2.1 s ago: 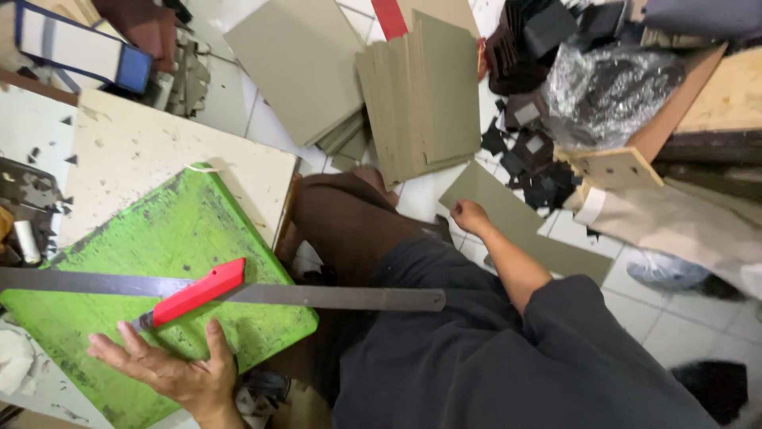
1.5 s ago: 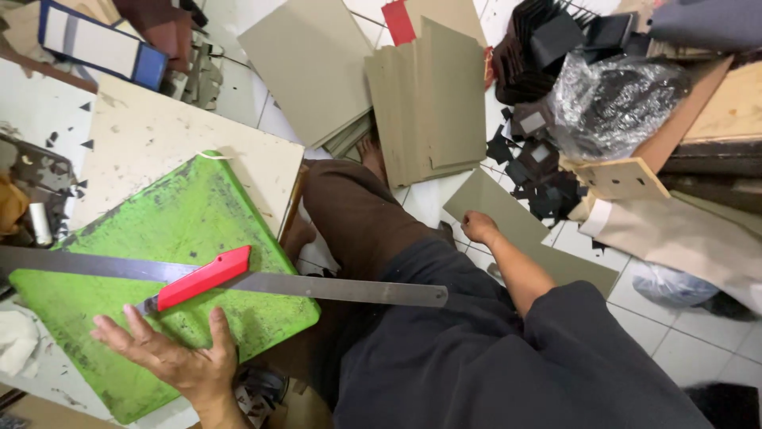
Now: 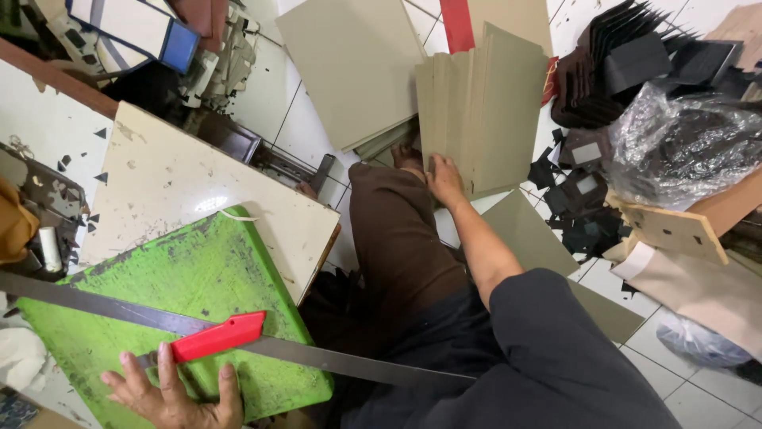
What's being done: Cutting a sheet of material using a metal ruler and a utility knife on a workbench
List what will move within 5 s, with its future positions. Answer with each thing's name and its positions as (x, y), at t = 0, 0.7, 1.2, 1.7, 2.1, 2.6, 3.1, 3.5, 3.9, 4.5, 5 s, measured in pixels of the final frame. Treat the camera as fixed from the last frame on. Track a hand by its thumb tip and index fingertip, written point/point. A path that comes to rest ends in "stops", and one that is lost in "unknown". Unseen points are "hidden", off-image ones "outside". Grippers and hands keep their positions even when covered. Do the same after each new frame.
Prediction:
red utility knife: (212, 340) (212, 340) (212, 340) (212, 340) (212, 340) (212, 340) (212, 340) (212, 340) (203, 341) (375, 341) (390, 272)
long metal ruler: (220, 336) (220, 336) (220, 336) (220, 336) (220, 336) (220, 336) (220, 336) (220, 336) (225, 344) (218, 290) (221, 191)
bunch of large grey cardboard sheets: (508, 110) (507, 109) (513, 112) (516, 114) (550, 91) (678, 96) (399, 287) (226, 405) (237, 427) (238, 409) (248, 385)
right hand: (428, 172)/(431, 156) (478, 168)/(493, 165) (476, 163)/(487, 163) (485, 167)/(488, 139) (538, 156)/(536, 132) outside unknown

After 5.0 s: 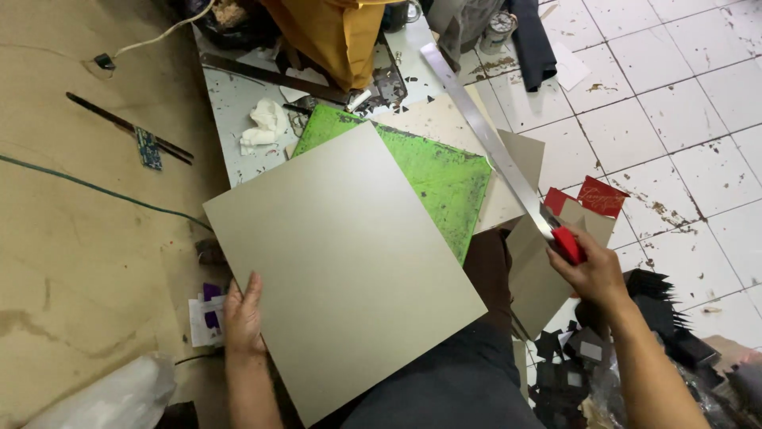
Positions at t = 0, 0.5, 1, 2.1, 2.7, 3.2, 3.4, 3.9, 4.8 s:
red utility knife: (566, 242) (489, 178) (438, 150) stops
long metal ruler: (491, 145) (474, 131) (461, 117) (472, 119) stops
bunch of large grey cardboard sheets: (345, 268) (346, 266) (318, 246) (406, 210) (376, 202) (378, 212) (372, 208) (352, 248) (376, 215)
left hand: (254, 276)/(250, 258) (261, 270)/(250, 258) (243, 241)/(223, 213) (374, 243)/(334, 174) (256, 258)/(213, 240) (255, 260)/(228, 254) (236, 253)/(191, 244) (287, 158)/(274, 141) (314, 141)/(303, 125)
right hand: (551, 261)/(561, 231) (479, 190)/(493, 169) (441, 147)/(448, 128) (512, 202)/(529, 157) (508, 194)/(516, 158) (516, 202)/(519, 179) (511, 218)/(517, 219) (405, 339)/(402, 357) (416, 303)/(408, 320)

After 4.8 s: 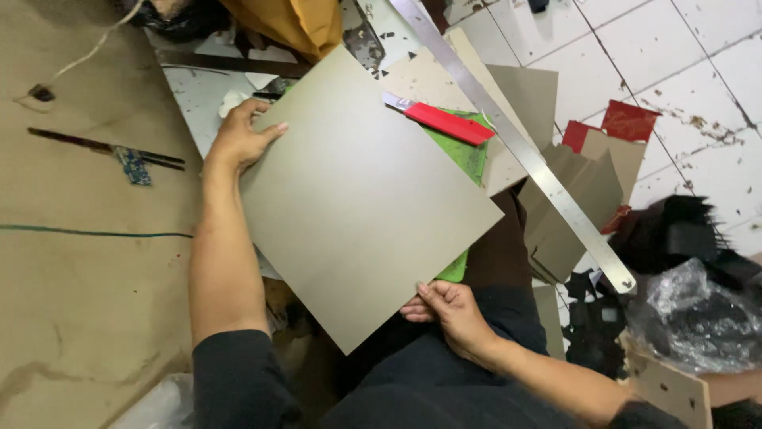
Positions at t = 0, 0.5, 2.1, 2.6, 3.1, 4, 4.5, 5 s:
bunch of large grey cardboard sheets: (360, 200) (329, 182) hidden (323, 189) (323, 189) (323, 189) (334, 190) (307, 195)
narrow grey cardboard piece: hidden (537, 330) (537, 330) (530, 321) (522, 312) (648, 301) (527, 284) (261, 245)
left hand: (284, 127)/(269, 111) (294, 105)/(263, 123) unknown
right hand: (418, 285)/(412, 302) (524, 292)/(515, 284) (544, 296)/(551, 288) unknown

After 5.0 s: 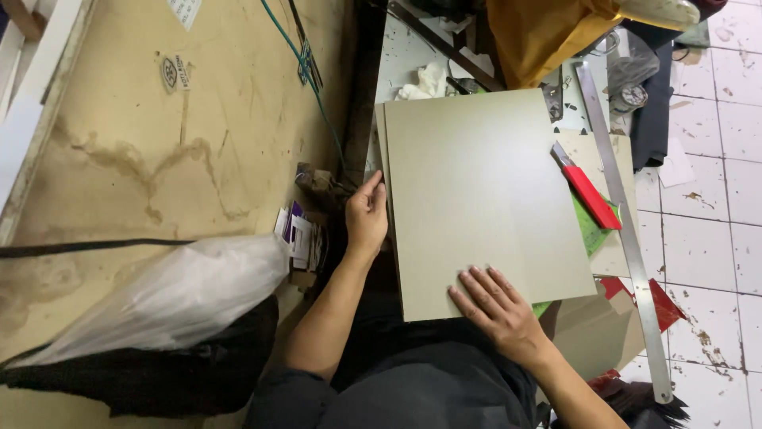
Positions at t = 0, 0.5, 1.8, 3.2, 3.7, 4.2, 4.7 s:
narrow grey cardboard piece: (450, 209) (444, 206) (442, 206) (437, 196) (444, 199) (546, 157) (639, 170)
left hand: (382, 186)/(379, 172) (380, 130)/(374, 116) (379, 159)/(366, 141) (386, 125)/(375, 104) (386, 107)/(380, 95) (551, 36)/(535, 44) (449, 46)/(454, 6)
right hand: (478, 312)/(453, 290) (480, 313)/(451, 295) (503, 206)/(514, 180) (484, 314)/(497, 261) (483, 319)/(498, 263) (544, 192)/(586, 117) (691, 261)/(702, 238)

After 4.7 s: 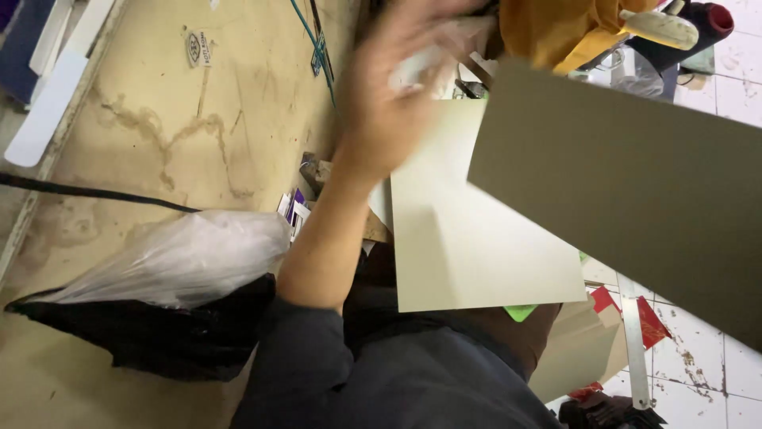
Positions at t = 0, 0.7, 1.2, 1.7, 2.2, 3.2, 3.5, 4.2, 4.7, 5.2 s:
narrow grey cardboard piece: (631, 185) (453, 208) (446, 206) (443, 203) (442, 204) (442, 205) (442, 203) (443, 203) (438, 197) (442, 196)
left hand: (460, 50)/(468, 14) (394, 150)/(385, 133) (392, 149)/(386, 130) (394, 110)/(386, 123) (393, 113)/(392, 115) (398, 292)/(390, 265) (399, 294)/(391, 265) (381, 126)/(384, 110) (378, 121)/(373, 105) (385, 116)/(387, 107)
right hand: (673, 274)/(685, 254) (511, 288)/(523, 259) (500, 287)/(514, 255) (478, 312)/(485, 274) (478, 314)/(490, 266) (483, 315)/(494, 266) (484, 316)/(493, 267) (496, 314)/(508, 271) (500, 314)/(520, 266) (496, 310)/(517, 264)

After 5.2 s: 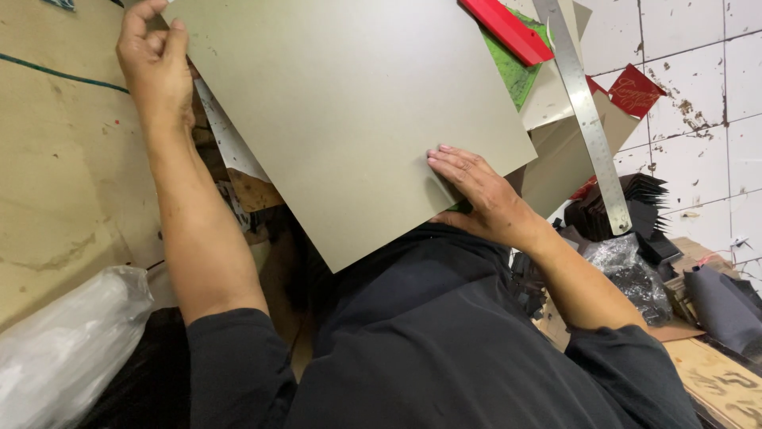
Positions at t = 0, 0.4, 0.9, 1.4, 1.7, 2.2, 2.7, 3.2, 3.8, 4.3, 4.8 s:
narrow grey cardboard piece: (307, 110) (309, 116) (319, 119) (319, 111) (319, 119) (321, 114) (321, 111) (323, 117) (313, 108) (311, 107) (316, 117)
left hand: (175, 23)/(167, 6) (179, 28)/(167, 7) (334, 263)/(312, 237) (319, 263)/(302, 233) (207, 73)/(163, 53) (191, 24)/outside (187, 25)/outside (198, 35)/(170, 12) (244, 111)/(211, 84) (328, 247)/(299, 221) (326, 252)/(303, 228)
right hand: (429, 222)/(431, 161) (432, 223)/(432, 163) (429, 224)/(415, 175) (432, 221)/(418, 178) (432, 221)/(419, 174) (430, 216)/(424, 172) (429, 214)/(425, 170) (427, 219)/(421, 173) (425, 218)/(416, 174) (425, 217)/(418, 180) (429, 230)/(420, 190)

